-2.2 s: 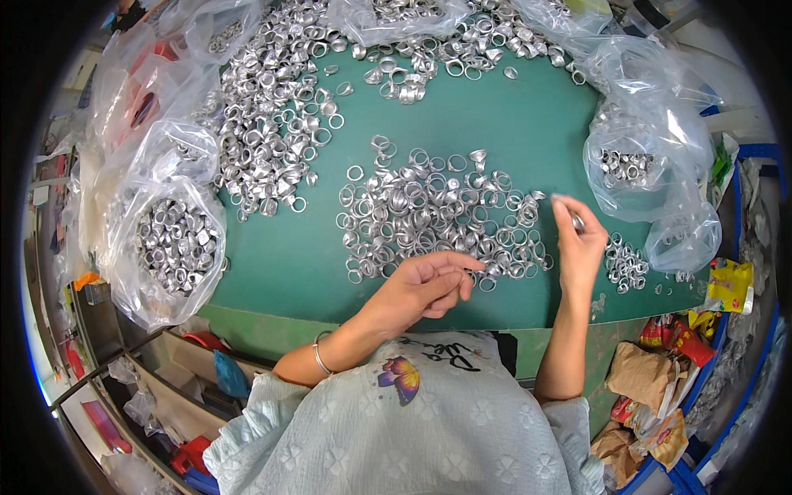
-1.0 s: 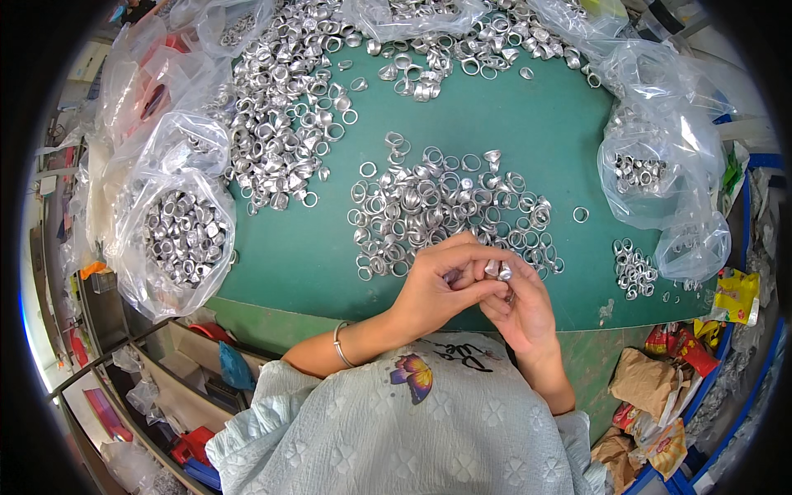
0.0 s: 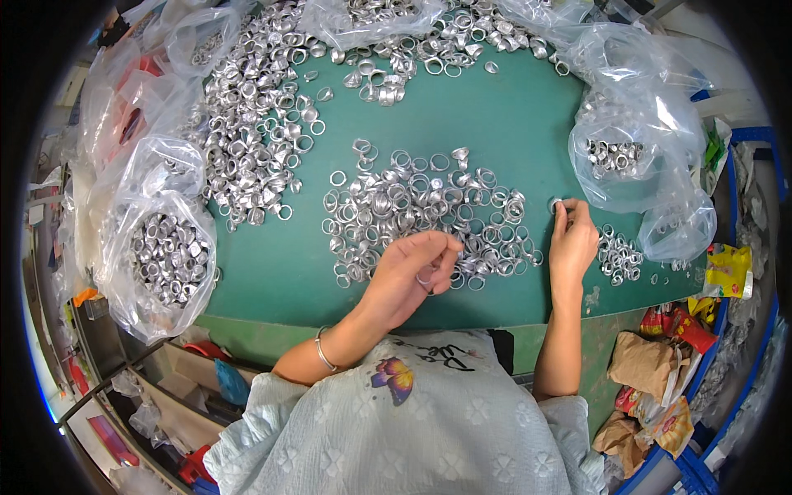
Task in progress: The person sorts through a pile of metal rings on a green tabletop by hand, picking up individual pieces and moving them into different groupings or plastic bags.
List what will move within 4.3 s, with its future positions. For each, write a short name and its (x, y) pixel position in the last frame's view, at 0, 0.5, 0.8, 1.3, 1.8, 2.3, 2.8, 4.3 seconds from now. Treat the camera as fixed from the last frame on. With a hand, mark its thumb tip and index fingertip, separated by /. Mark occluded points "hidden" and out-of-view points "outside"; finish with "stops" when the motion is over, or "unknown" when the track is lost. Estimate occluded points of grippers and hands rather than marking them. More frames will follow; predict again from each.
silver metal ring: (557, 205) (484, 266) (477, 263) (391, 210) hidden hidden hidden hidden
small bunch of silver rings: (450, 269) (442, 270) (437, 266) (375, 230) hidden hidden hidden (407, 260)
small bunch of silver rings: (496, 275) (515, 281) hidden hidden hidden hidden hidden hidden
left hand: (439, 243)/(458, 248) (481, 285)/(488, 259) (475, 285)/(479, 257) (412, 227)/(408, 204) (164, 168)/(151, 170) (394, 242)/(412, 230) (430, 258)/(435, 238) (444, 263)/(453, 232)
right hand: (563, 206)/(568, 208) (491, 259)/(498, 250) (499, 266)/(493, 258) (490, 244)/(475, 249) (479, 230)/(463, 235) (476, 220)/(484, 217) (464, 222)/(470, 222) (467, 242)/(470, 261)

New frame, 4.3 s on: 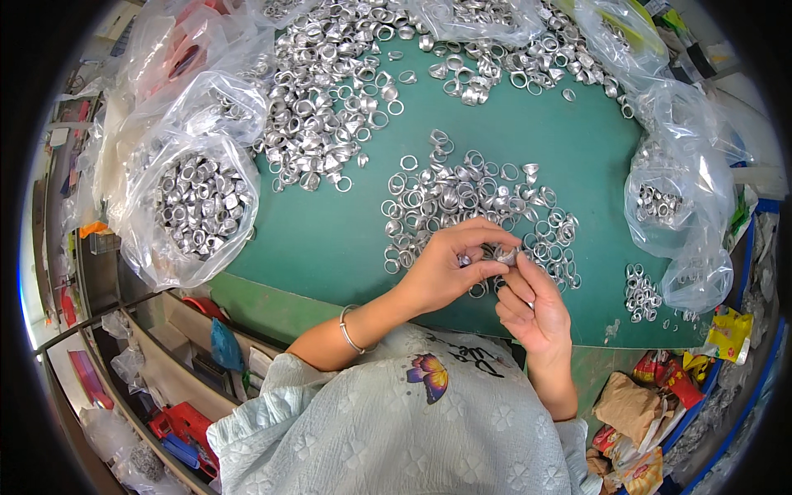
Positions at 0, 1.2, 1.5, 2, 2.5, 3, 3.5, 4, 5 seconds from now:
small bunch of silver rings: (464, 260) (434, 271) (436, 279) (438, 279) (435, 279) (429, 276) (425, 278) (421, 284) (423, 292)
small bunch of silver rings: hidden (522, 275) (517, 292) (517, 291) (508, 293) (493, 280) (500, 282) (499, 294) (532, 273)
silver metal ring: (505, 255) (490, 248) (483, 274) (479, 282) (477, 279) (468, 271) (467, 274) (464, 284) (458, 281)
left hand: (499, 270)/(514, 243) (470, 274)/(474, 245) (476, 287)/(484, 254) (478, 295)/(488, 263) (473, 297)/(478, 268) (471, 288)/(473, 262) (466, 293)/(467, 264) (465, 306)/(465, 273) (458, 302)/(468, 275)
right hand: (523, 255)/(523, 273) (498, 254)/(498, 243) (491, 271)/(493, 260) (490, 279)/(494, 260) (539, 265)/(508, 247) (508, 280)/(501, 258) (507, 291)/(500, 262) (490, 310)/(498, 272) (490, 232)/(500, 222)

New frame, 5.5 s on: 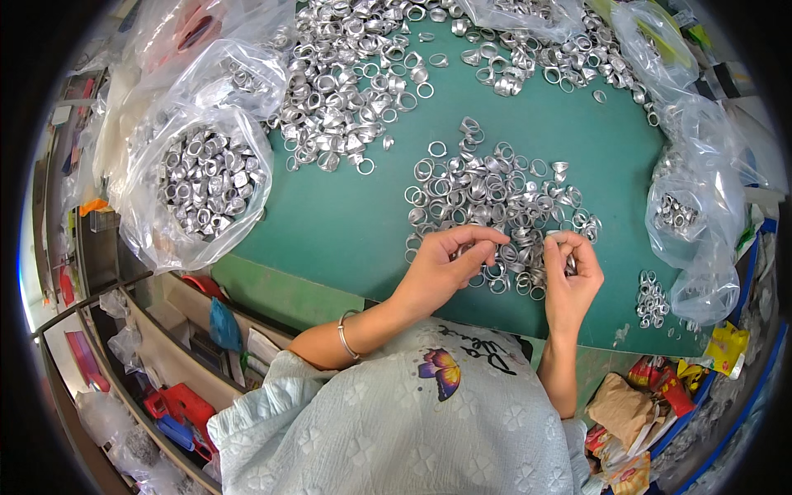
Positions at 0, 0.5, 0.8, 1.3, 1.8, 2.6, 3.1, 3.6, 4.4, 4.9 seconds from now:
small bunch of silver rings: (459, 252) (455, 252) (467, 252) (463, 252) (458, 253) (455, 266) (453, 250) (449, 234) hidden hidden
small bunch of silver rings: (569, 264) (541, 246) (523, 235) (527, 232) (531, 243) (523, 267) (522, 266) (549, 276) (531, 242) (528, 234)
silver metal ring: hidden hidden hidden hidden (508, 253) (499, 272) (497, 253) (492, 228) (418, 173) hidden
left hand: (487, 243)/(505, 242) (485, 243)/(502, 239) (500, 251)/(506, 231) (480, 227)/(485, 214) (495, 256)/(504, 245) (497, 268)/(509, 251) (487, 248)/(501, 236) (473, 232)/(487, 221) (410, 182)/(412, 166) (352, 150)/(367, 130)
right hand: (548, 240)/(553, 236) (522, 207)/(530, 198) (524, 237)/(533, 227) (524, 245)/(526, 230) (522, 260)/(525, 251) (510, 283)/(517, 271) (513, 279)/(521, 274) (521, 268)/(526, 261) (506, 240)/(505, 222) (553, 234)/(550, 233)

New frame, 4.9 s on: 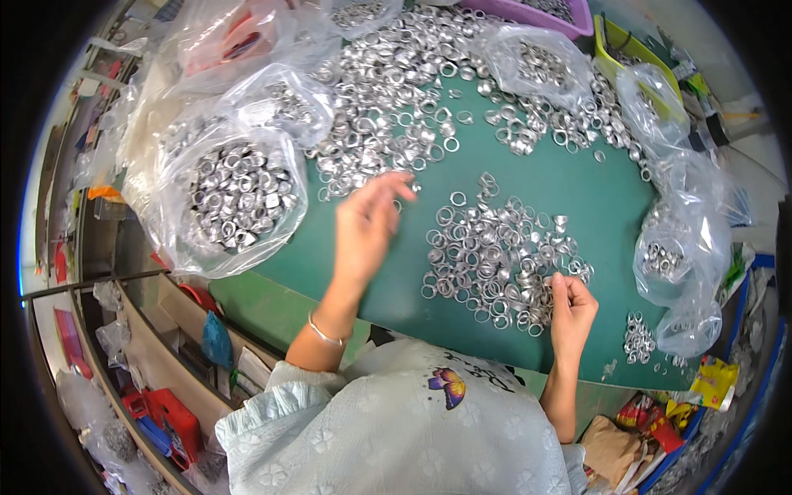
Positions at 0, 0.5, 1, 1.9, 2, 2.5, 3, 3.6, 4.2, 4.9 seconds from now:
small bunch of silver rings: hidden hidden (462, 280) (473, 309) (473, 309) (469, 309) (464, 309) (468, 300) (466, 302) (473, 318)
small bunch of silver rings: (530, 277) (528, 271) (525, 265) (518, 298) (518, 298) (516, 303) (517, 307) (528, 317) stops
left hand: (388, 191)/(403, 175) (489, 280)/(494, 260) (490, 281)/(495, 260) (508, 314)/(520, 281) (508, 315)/(518, 282) (505, 316)/(516, 286) (503, 312)/(514, 288) (507, 293)/(516, 280) (503, 301)/(514, 284) (502, 317)/(516, 302)
right hand: (551, 278)/(548, 277) (534, 265)/(538, 269) (533, 263)/(528, 266) (518, 308)/(519, 292) (518, 308)/(518, 292) (517, 312)/(518, 295) (519, 314)/(520, 297) (534, 298)/(517, 297) (532, 303)/(521, 296) (544, 300)/(534, 296)

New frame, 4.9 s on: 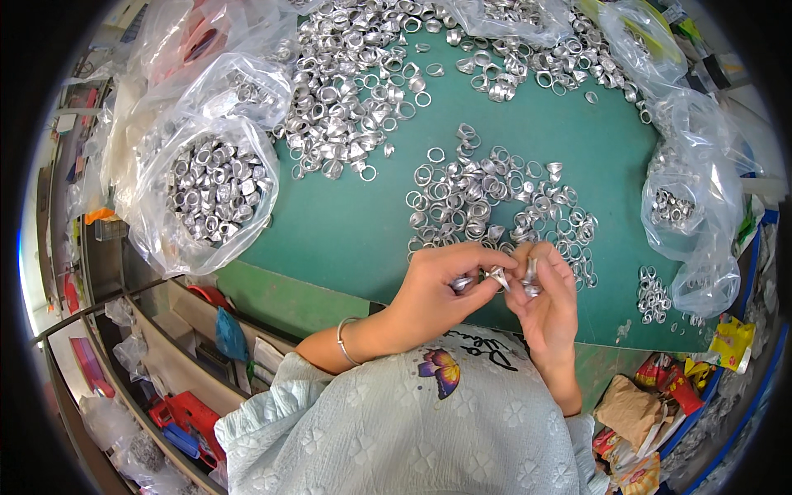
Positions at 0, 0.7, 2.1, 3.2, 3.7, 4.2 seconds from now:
small bunch of silver rings: (462, 283) (463, 280) (440, 242) (452, 268) (452, 268) (445, 267)
small bunch of silver rings: (531, 280) (536, 284) (541, 229) (511, 294) stops
left hand: (495, 280)/(507, 262) (487, 273)/(506, 252) (464, 235)/(469, 221) (494, 278)/(504, 246) (490, 272)/(505, 250) (485, 271)/(500, 247)
right hand: (540, 257)/(528, 254) (501, 282)/(513, 267) (520, 214)/(517, 207) (515, 250)/(493, 264) (522, 248)/(496, 263) (528, 250)/(495, 262)

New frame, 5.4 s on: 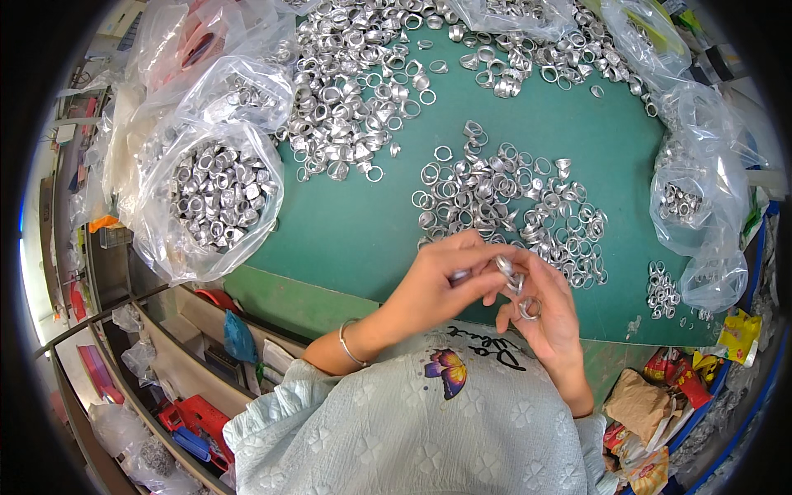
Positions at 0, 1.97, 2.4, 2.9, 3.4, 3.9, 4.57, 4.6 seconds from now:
small bunch of silver rings: (459, 276) (460, 275) (346, 191) (405, 221) (453, 248) (463, 265) (465, 277) (465, 277)
small bunch of silver rings: (522, 297) (544, 289) (540, 285) (564, 248) (554, 240) (523, 251) (522, 262) (522, 263)
silver metal ring: (505, 266) (510, 266) (375, 149) hidden hidden hidden hidden hidden
left hand: (503, 280)/(515, 248) (505, 285)/(513, 252) (379, 162)/(378, 151) (384, 170)/(396, 152) (481, 242)/(491, 225) (505, 275)/(514, 237) (508, 294)/(520, 241) (508, 294)/(519, 241)
right hand: (536, 255)/(502, 257) (511, 283)/(512, 273) (534, 253)/(519, 238) (538, 233)/(541, 220) (528, 227)/(530, 222) (522, 263)/(517, 257) stops

